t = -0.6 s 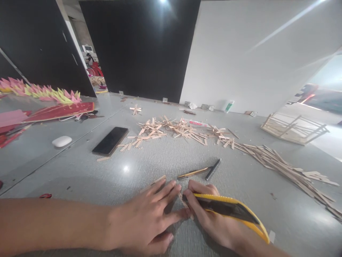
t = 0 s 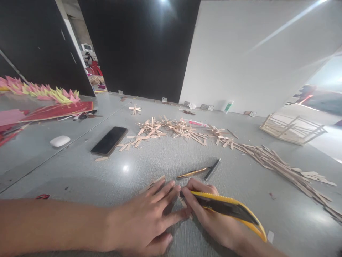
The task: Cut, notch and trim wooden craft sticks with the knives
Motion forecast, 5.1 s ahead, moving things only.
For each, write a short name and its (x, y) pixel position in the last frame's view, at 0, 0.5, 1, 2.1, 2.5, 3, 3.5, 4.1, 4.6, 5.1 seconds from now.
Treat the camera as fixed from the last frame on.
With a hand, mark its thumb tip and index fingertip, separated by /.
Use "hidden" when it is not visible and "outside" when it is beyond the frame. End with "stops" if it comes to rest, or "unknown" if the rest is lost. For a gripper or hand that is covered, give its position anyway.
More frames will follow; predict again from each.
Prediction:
left hand: (173, 239)/(195, 208) (172, 242)/(194, 208) (172, 241)/(193, 211) (173, 242)/(194, 207) (173, 242)/(194, 210) (173, 241)/(193, 208) (173, 238)/(194, 206) (172, 238)/(193, 208) (167, 235)/(194, 207) (164, 235)/(192, 208)
right hand: (183, 188)/(192, 206) (185, 189)/(193, 210) (186, 191)/(194, 210) (188, 191)/(193, 208) (185, 187)/(193, 202) (186, 189)/(191, 205) (185, 190)/(192, 206) (185, 189)/(193, 203) (184, 190)/(191, 204) (183, 190)/(185, 203)

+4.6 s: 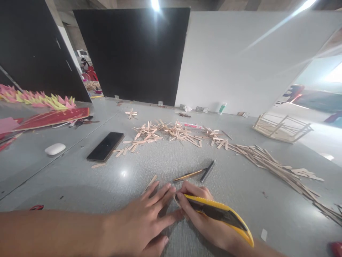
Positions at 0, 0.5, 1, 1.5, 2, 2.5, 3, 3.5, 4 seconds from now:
left hand: (164, 238)/(189, 209) (161, 239)/(188, 209) (161, 233)/(186, 212) (158, 238)/(186, 211) (159, 238)/(187, 211) (161, 237)/(187, 213) (161, 237)/(186, 209) (165, 235)/(185, 208) (164, 222)/(183, 208)
right hand: (179, 192)/(186, 206) (179, 193)/(181, 205) (179, 195)/(179, 204) (179, 192)/(184, 205) (178, 192)/(184, 206) (181, 190)/(189, 207) (179, 190)/(185, 205) stops

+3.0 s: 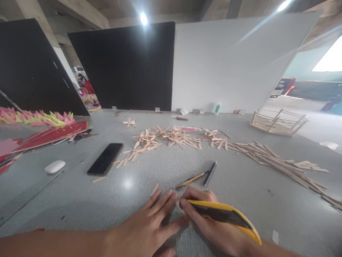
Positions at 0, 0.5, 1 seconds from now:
left hand: (168, 252)/(191, 218) (172, 250)/(190, 217) (170, 234)/(188, 217)

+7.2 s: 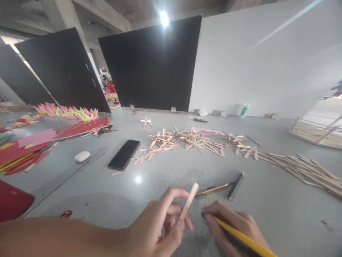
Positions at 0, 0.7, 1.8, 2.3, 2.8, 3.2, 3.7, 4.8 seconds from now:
yellow utility knife: (243, 241) (274, 244) (264, 234) (263, 234) (261, 234) (259, 234) (268, 239) (281, 213)
marked wooden craft stick: (186, 206) (191, 220) (205, 222) (206, 223) (207, 224) (207, 224) (207, 224) (204, 244)
left hand: (189, 229)/(190, 207) (194, 244)/(197, 239) outside/(209, 234) outside/(213, 241) outside/(217, 240) outside/(217, 240) outside/(216, 239) (191, 256)/(204, 242)
right hand: (209, 216)/(209, 227) (212, 203)/(212, 216) (209, 205)/(217, 224) (207, 205)/(215, 223) unknown

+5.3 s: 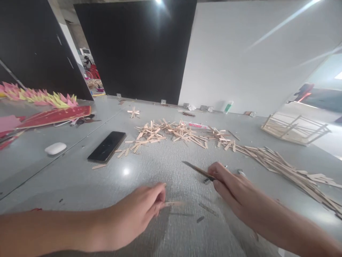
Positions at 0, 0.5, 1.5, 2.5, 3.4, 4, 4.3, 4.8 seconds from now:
thin craft knife: (202, 172) (190, 200) (182, 212) (182, 205) (184, 208) (181, 210) (182, 202) (182, 202)
left hand: (161, 203)/(161, 210) (165, 201)/(157, 216) (162, 207)/(151, 221) (160, 208)/(152, 222) (164, 212)/(158, 229) (165, 213)/(160, 228) stops
right hand: (214, 181)/(209, 181) (216, 215)/(193, 201) (212, 221)/(185, 207) (210, 215)/(183, 196) (206, 208)/(199, 214) (202, 216)/(200, 222) (199, 199)/(196, 208) (200, 202)/(197, 209)

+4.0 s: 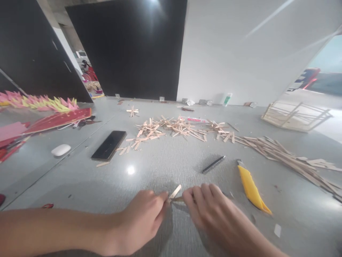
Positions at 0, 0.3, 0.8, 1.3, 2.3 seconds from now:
thin craft knife: (181, 199) (182, 192) (181, 192) (181, 195) (185, 193)
left hand: (167, 203)/(162, 217) (168, 202)/(162, 218) (168, 202)/(163, 218) (166, 201)/(161, 217) (167, 196)/(156, 208)
right hand: (202, 204)/(200, 210) (199, 189)/(196, 198) (200, 192)/(196, 199) (198, 194)/(195, 201) (214, 200)/(186, 184)

